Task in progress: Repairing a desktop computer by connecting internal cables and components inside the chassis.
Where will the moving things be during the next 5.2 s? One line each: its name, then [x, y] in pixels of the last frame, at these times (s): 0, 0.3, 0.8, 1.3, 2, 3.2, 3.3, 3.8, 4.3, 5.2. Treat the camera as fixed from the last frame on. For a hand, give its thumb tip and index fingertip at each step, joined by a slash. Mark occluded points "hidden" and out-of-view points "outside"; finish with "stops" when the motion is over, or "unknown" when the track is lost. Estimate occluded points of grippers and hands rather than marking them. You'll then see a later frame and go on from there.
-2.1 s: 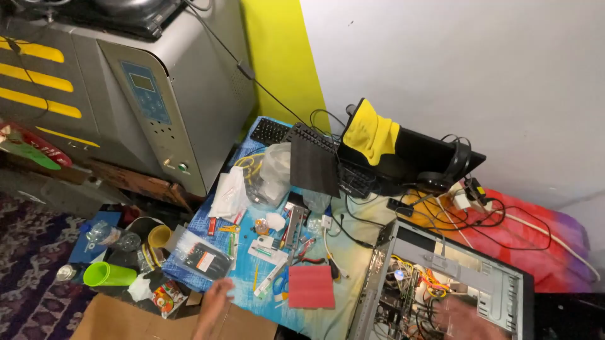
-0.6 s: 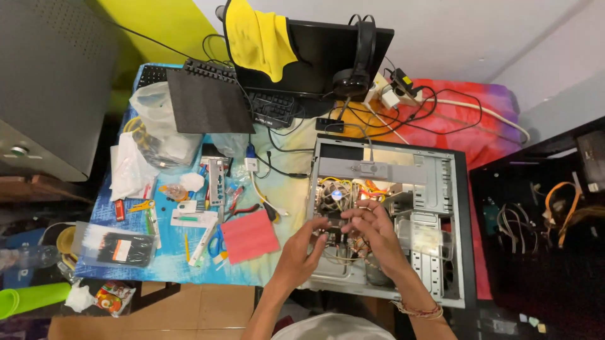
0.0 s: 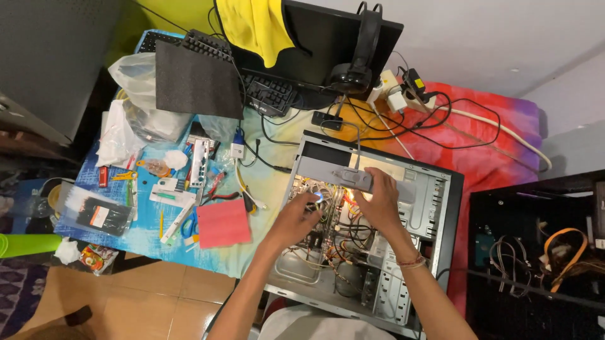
grey LED lamp bar: [354, 178] [354, 175] [353, 188] stops
red square pad: [223, 223] [223, 223] [223, 223] [223, 223] [223, 223] [223, 223] [223, 223] [223, 222] [243, 219] [250, 232]
left hand: [322, 212]/[318, 198] [329, 192]/[326, 178] [320, 209]/[320, 197] [315, 215]/[316, 203] [331, 226]/[334, 223] [235, 240]/[227, 250] [220, 241]/[213, 249] [206, 233]/[207, 231] [220, 228]/[224, 224] [225, 220]/[233, 211]
right hand: [355, 193]/[365, 171] [360, 190]/[366, 168] [361, 201]/[364, 178] [355, 204]/[358, 180] [362, 219]/[354, 215] [261, 236]/[255, 250] [248, 234]/[244, 242] [226, 227]/[230, 226] [233, 224]/[241, 224] [245, 206]/[253, 201]

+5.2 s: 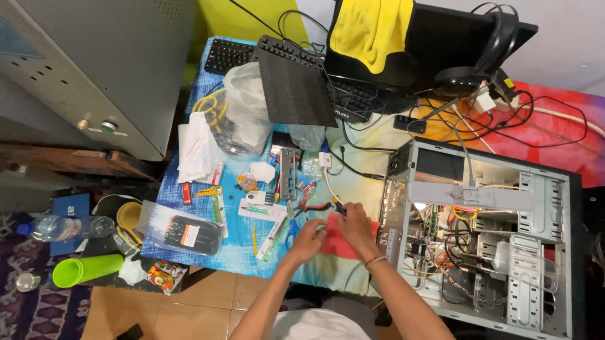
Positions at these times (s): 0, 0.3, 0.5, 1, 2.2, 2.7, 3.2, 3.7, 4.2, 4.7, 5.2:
yellow and black screwdriver: [336, 200] [338, 200] [340, 197] [351, 210] [491, 271] [461, 263] [451, 266] [452, 267] [443, 246] [352, 234] [350, 224]
left hand: [324, 232]/[329, 223] [328, 232]/[332, 225] [329, 233]/[332, 224] [337, 216]/[331, 206] [431, 269]/[433, 260] [419, 262]/[411, 262] [418, 259]/[417, 258] [414, 259]/[412, 258] [431, 256]/[436, 245] [340, 246]/[339, 240] [340, 251]/[338, 237]
right hand: [338, 216]/[343, 210] [343, 220]/[350, 215] [345, 217]/[353, 215] [361, 227]/[364, 220] [481, 264]/[474, 269] [459, 271]/[455, 273] [450, 273]/[448, 275] [451, 275]/[449, 277] [442, 243]/[427, 241] [346, 242]/[351, 234] [348, 243]/[354, 232]

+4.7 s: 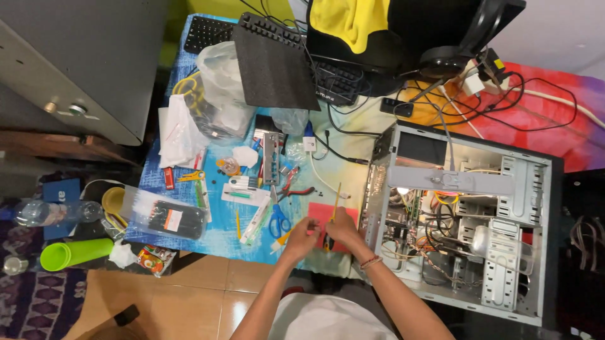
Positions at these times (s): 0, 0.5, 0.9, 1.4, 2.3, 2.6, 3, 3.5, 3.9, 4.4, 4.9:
red square pad: [327, 224] [327, 224] [324, 232] [338, 219] [343, 213] stops
yellow and black screwdriver: [334, 217] [332, 208] [313, 200] [313, 203] stops
left hand: [320, 229]/[320, 224] [322, 234]/[320, 220] [302, 220]/[300, 209] [309, 225]/[304, 213] [378, 204]/[370, 210] [447, 208]/[444, 208] [517, 193]/[515, 190] [547, 176]/[549, 172] [559, 184]/[562, 180] [564, 188]/[563, 188] [478, 166]/[481, 160]
right hand: [328, 226]/[333, 217] [330, 227]/[337, 216] [339, 226]/[336, 207] [346, 224]/[349, 219] [395, 203]/[391, 203] [492, 188]/[499, 184] [579, 176]/[580, 173] [566, 148]/[567, 163] [560, 148]/[555, 163] [570, 157]/[570, 158] [487, 135]/[488, 135]

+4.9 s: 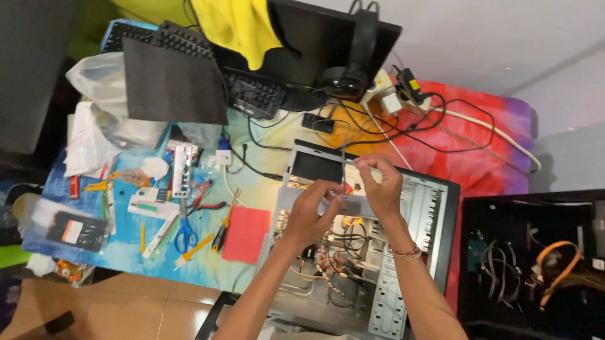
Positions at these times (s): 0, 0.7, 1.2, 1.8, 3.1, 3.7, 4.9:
left hand: [340, 197]/[343, 190] [268, 181]/[272, 173] [278, 168]/[279, 164] [281, 170]/[285, 167] [293, 177]/[292, 169] [270, 194]/[271, 179] [312, 241]/[299, 215]
right hand: [360, 164]/[360, 164] [282, 144]/[290, 145] [288, 132]/[293, 140] [286, 129]/[290, 138] [286, 128]/[292, 140] [287, 133]/[284, 137] [325, 238]/[337, 221]

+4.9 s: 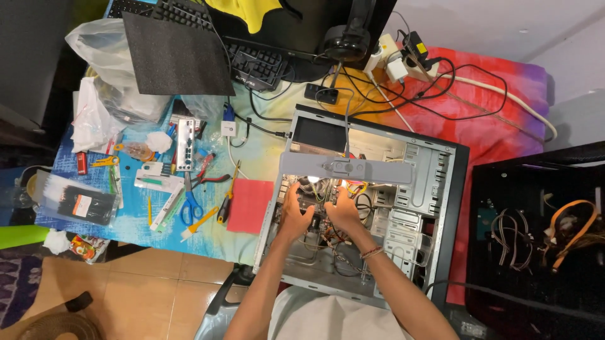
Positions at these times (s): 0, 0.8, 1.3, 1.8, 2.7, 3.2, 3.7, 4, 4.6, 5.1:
left hand: [312, 209]/[300, 184] [320, 213]/[302, 187] [319, 217]/[304, 189] [321, 214]/[305, 190] [429, 210]/[436, 197] [445, 211]/[457, 166] [444, 211]/[456, 166] [445, 212]/[456, 167] [442, 206]/[457, 164] [388, 174]/[383, 174]
right hand: [326, 206]/[338, 190] [329, 202]/[339, 197] [329, 194]/[342, 189] [333, 200]/[335, 194] [466, 184]/[470, 187] [449, 166]/[439, 170] [456, 167]/[450, 168] [449, 166]/[444, 174] [454, 167]/[469, 163] [408, 152]/[419, 145]

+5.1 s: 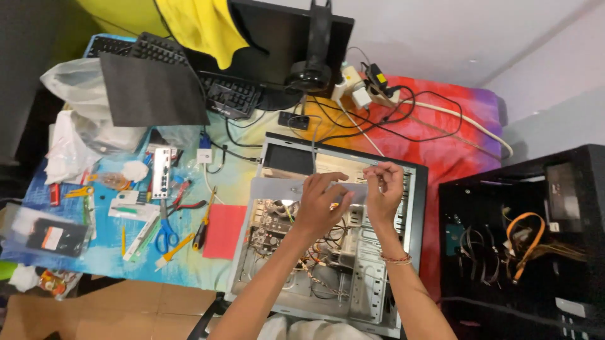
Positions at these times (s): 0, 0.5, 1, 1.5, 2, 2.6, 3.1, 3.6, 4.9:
left hand: [351, 193]/[347, 194] [240, 194]/[240, 186] [277, 247]/[279, 247] [281, 276]/[278, 279] [277, 269]/[276, 274] [275, 268]/[274, 272] [276, 264]/[276, 271] [271, 258]/[255, 248] [273, 257]/[265, 243]
right hand: [370, 172]/[379, 166] [306, 166]/[299, 171] [303, 219]/[303, 217] [300, 261]/[305, 263] [302, 259]/[303, 262] [300, 256]/[301, 261] [302, 258]/[302, 261] [307, 231]/[315, 223] [306, 217]/[316, 222]

